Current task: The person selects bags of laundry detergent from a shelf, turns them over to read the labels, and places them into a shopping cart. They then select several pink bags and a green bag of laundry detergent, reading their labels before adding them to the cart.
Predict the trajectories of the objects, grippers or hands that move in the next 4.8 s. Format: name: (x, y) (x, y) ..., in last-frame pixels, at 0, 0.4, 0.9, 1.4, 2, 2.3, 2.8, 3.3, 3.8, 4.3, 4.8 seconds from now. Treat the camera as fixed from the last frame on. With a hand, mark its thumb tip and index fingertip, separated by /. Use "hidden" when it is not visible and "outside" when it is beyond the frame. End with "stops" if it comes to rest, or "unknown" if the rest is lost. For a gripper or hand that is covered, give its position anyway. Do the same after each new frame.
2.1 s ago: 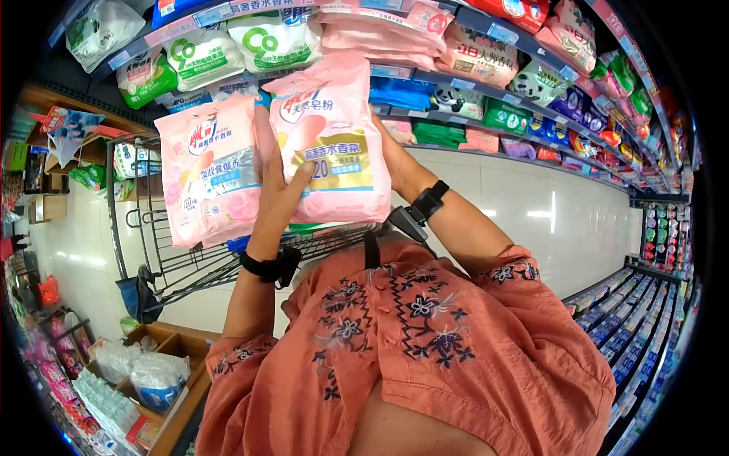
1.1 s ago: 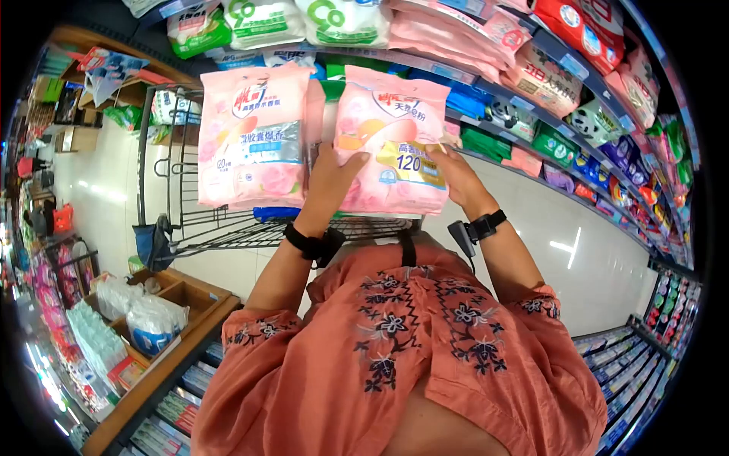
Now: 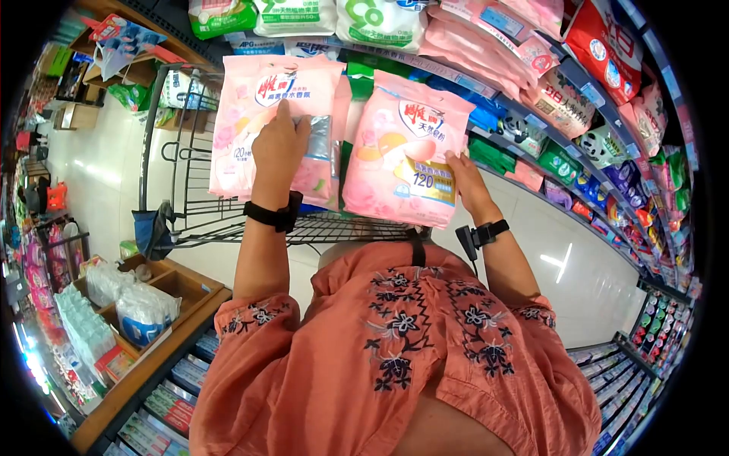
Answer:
pink detergent bag with gold label: (406, 152) (406, 151) (402, 149) (393, 152) (382, 149) (383, 147) (369, 134) (378, 133) (383, 135) (376, 139) (365, 139)
left hand: (308, 120)/(283, 104) (312, 126)/(282, 106) (305, 127)/(274, 105) (296, 125)/(270, 106) (332, 148)/(323, 124) (379, 193)/(370, 152) (372, 186)/(359, 149) (395, 201)/(396, 164) (386, 211)/(393, 189) (384, 211)/(387, 191) (355, 207)/(349, 185)
right hand: (449, 151)/(446, 153) (451, 148)/(445, 153) (442, 147)/(436, 155) (431, 148)/(428, 155) (423, 132)/(420, 141) (421, 107)/(418, 115) (408, 90)/(402, 103) (412, 91)/(413, 97) (415, 115)/(419, 127) (419, 140)/(420, 149) (417, 140)/(419, 152)

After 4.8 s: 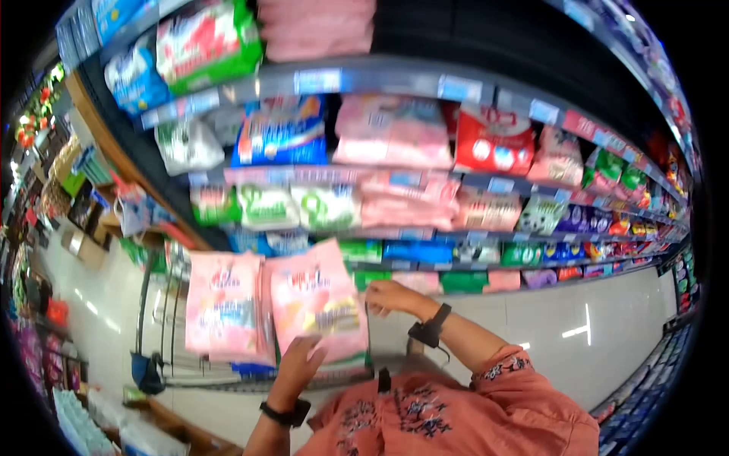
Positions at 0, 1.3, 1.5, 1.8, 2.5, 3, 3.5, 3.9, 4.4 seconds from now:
pink detergent bag with gold label: (319, 303) (361, 293) stops
stack of pink detergent bags: (317, 21) outside (323, 0) outside outside (398, 3) (415, 25) (408, 34) (428, 181)
left hand: (325, 352)/(319, 337) (353, 3)/(344, 19) (359, 10)/(346, 10) (353, 13)/(349, 12) outside/(413, 9) (467, 34)/(457, 48) (399, 10)/(381, 11) (356, 18)/(358, 19) (295, 165)/(294, 144)
right hand: (362, 296)/(369, 303) (534, 147)/(518, 149) (539, 152)/(525, 152) (530, 141)/(516, 143) (504, 27)/(475, 39) outside (442, 4)/(427, 7) outside (505, 99)/(479, 96)

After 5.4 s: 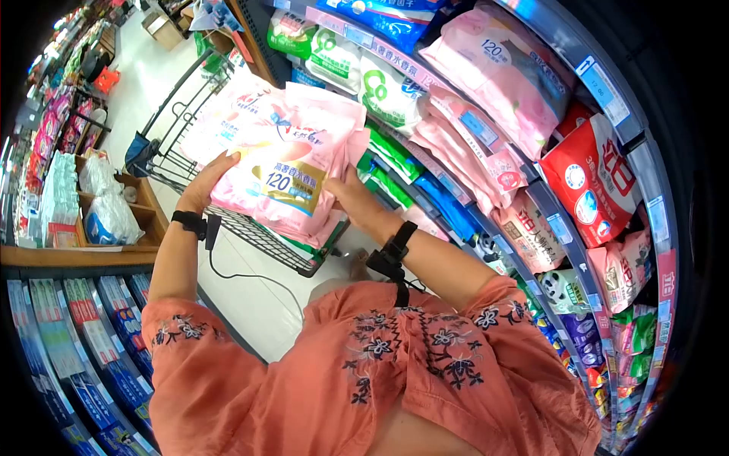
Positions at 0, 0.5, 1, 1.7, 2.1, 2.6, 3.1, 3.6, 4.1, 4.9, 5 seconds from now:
stack of pink detergent bags: (290, 160) (290, 165) (294, 143) (294, 134) stops
stack of pink detergent bags: outside outside outside outside outside outside outside outside outside (363, 123) (324, 129)
left hand: (237, 153)/(248, 152) (244, 156)/(237, 148) (273, 174)/(261, 145) outside outside outside unknown
right hand: (325, 181)/(334, 162) (314, 185)/(338, 168) (327, 170)/(335, 158) outside outside outside unknown

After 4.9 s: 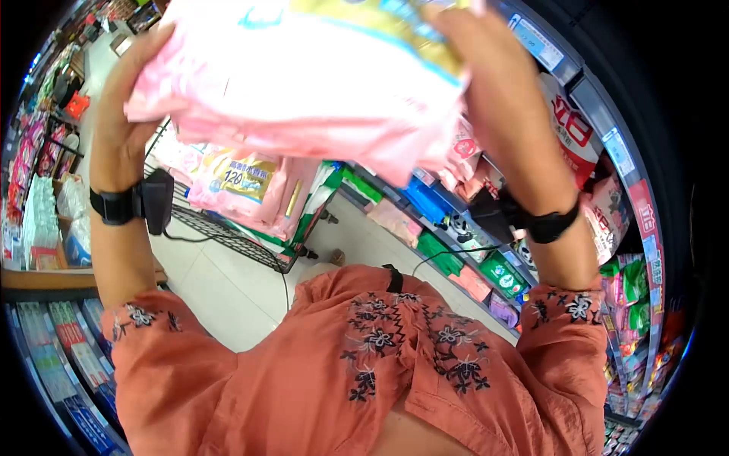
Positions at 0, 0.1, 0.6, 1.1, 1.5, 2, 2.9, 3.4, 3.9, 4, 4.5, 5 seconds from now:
stack of pink detergent bags: (308, 74) (281, 88) (231, 139) (229, 135) (223, 139) (236, 141) (240, 147) (239, 142) (240, 142) (240, 143) (239, 142) (225, 139)
left hand: (146, 46)/(173, 28) (154, 86)/(178, 71) (169, 154)/(184, 141) (174, 146)/(179, 145) (178, 141)/(174, 140) (196, 147)/(184, 139) (198, 151)/(191, 134) (205, 151)/(197, 137) (204, 149)/(197, 134) (204, 149)/(198, 135) (204, 148)/(197, 135) (188, 138)/(189, 136)
right hand: (428, 11)/(398, 2) (361, 53)/(344, 37) (266, 139)/(264, 124) (248, 137)/(262, 131) (238, 141)/(258, 142) (268, 148)/(272, 146) (261, 167)/(261, 167) (256, 162)/(254, 164) (258, 164)/(256, 163) (259, 164)/(256, 163) (256, 161)/(255, 168) (225, 161)/(231, 173)

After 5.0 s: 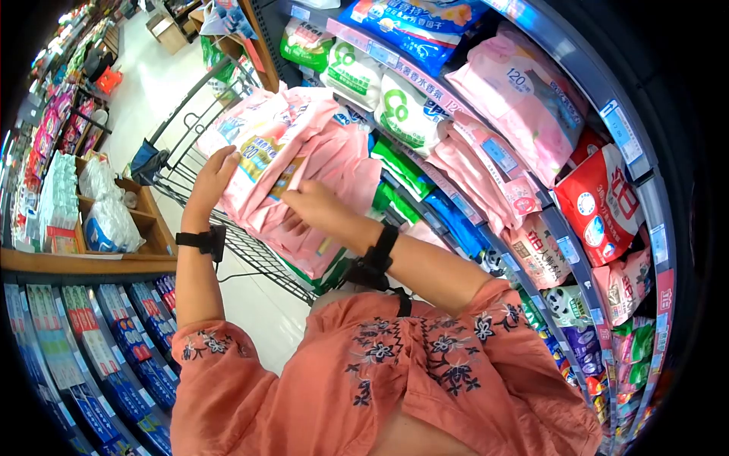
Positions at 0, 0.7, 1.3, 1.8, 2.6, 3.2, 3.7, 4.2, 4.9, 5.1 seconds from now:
wire shopping cart: (245, 242) (245, 242) (245, 242) (245, 242) (268, 255) (283, 263) (273, 261) (258, 246) (236, 246) (233, 242)
left hand: (236, 156)/(235, 150) (244, 157)/(239, 144) (274, 183)/(261, 148) (294, 236)/(280, 200) (300, 289)/(305, 295) (307, 289)/(314, 302) (303, 295)/(310, 304) (309, 297)/(315, 305) (262, 272)/(257, 259) (261, 279)/(256, 268)
right hand: (281, 193)/(284, 203) (280, 201)/(278, 206) (312, 236)/(298, 215) (381, 244)/(376, 236) (443, 316)/(437, 315) (477, 330)/(469, 328) (467, 318)/(460, 317) (453, 313)/(446, 312) (332, 315)/(336, 305) (319, 314)/(331, 303)

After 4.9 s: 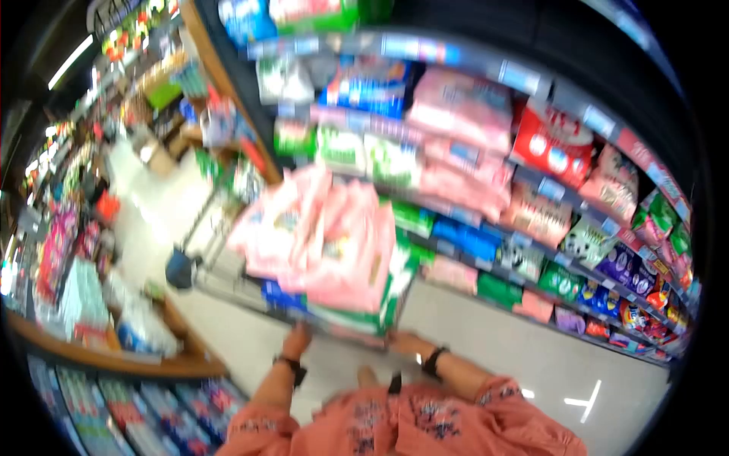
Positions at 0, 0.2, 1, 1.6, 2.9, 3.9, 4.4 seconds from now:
wire shopping cart: (285, 302) (281, 298) (291, 322) (297, 352) (284, 354) (296, 366) (298, 369)
left hand: (312, 329)/(304, 321) (312, 335)/(304, 330) (323, 347)/(312, 342) (289, 361)/(283, 358) (288, 379)/(279, 378) (288, 383)/(281, 379) (291, 379)/(281, 370)
right hand: (388, 347)/(388, 338) (376, 344)/(384, 334) (392, 357)/(397, 341) (404, 377)/(409, 370) (397, 417)/(403, 409) (367, 449)/(375, 445) outside

